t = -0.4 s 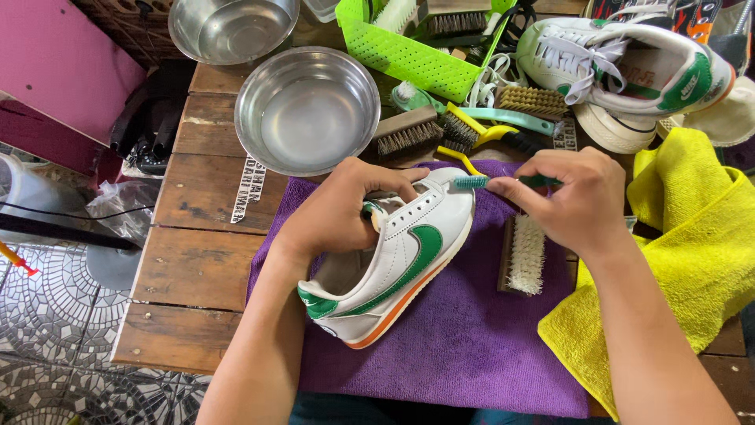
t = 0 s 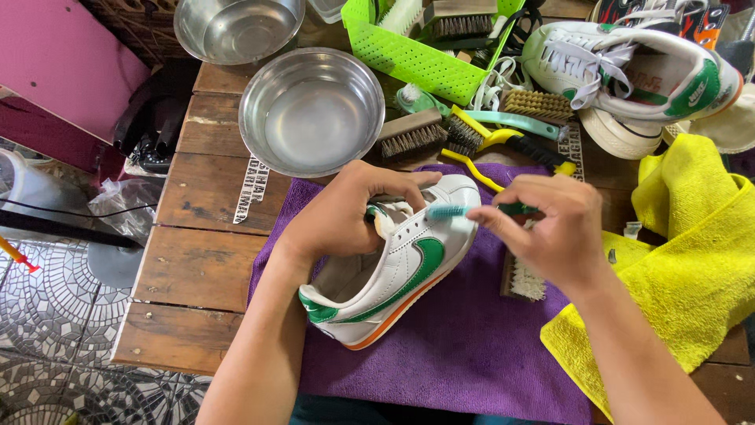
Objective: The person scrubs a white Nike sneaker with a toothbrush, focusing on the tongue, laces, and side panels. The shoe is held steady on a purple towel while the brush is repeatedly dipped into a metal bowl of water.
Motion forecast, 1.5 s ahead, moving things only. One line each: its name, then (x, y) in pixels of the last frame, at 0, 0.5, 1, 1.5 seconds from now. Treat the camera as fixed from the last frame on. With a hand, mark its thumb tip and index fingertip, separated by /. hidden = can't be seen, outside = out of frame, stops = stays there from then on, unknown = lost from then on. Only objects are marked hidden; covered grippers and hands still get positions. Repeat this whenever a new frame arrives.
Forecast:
white Nike sneaker with green swoosh, unlaced: (398, 261) (408, 257) (438, 249) (430, 248)
teal toothbrush: (478, 211) (505, 201) (498, 201) (479, 228)
left hand: (394, 237)/(424, 220) (421, 224)/(437, 214) (420, 241)/(446, 209) (434, 200)/(431, 215)
right hand: (471, 202)/(491, 216) (497, 195)/(518, 209) (490, 190)/(514, 209) (463, 218)/(495, 226)

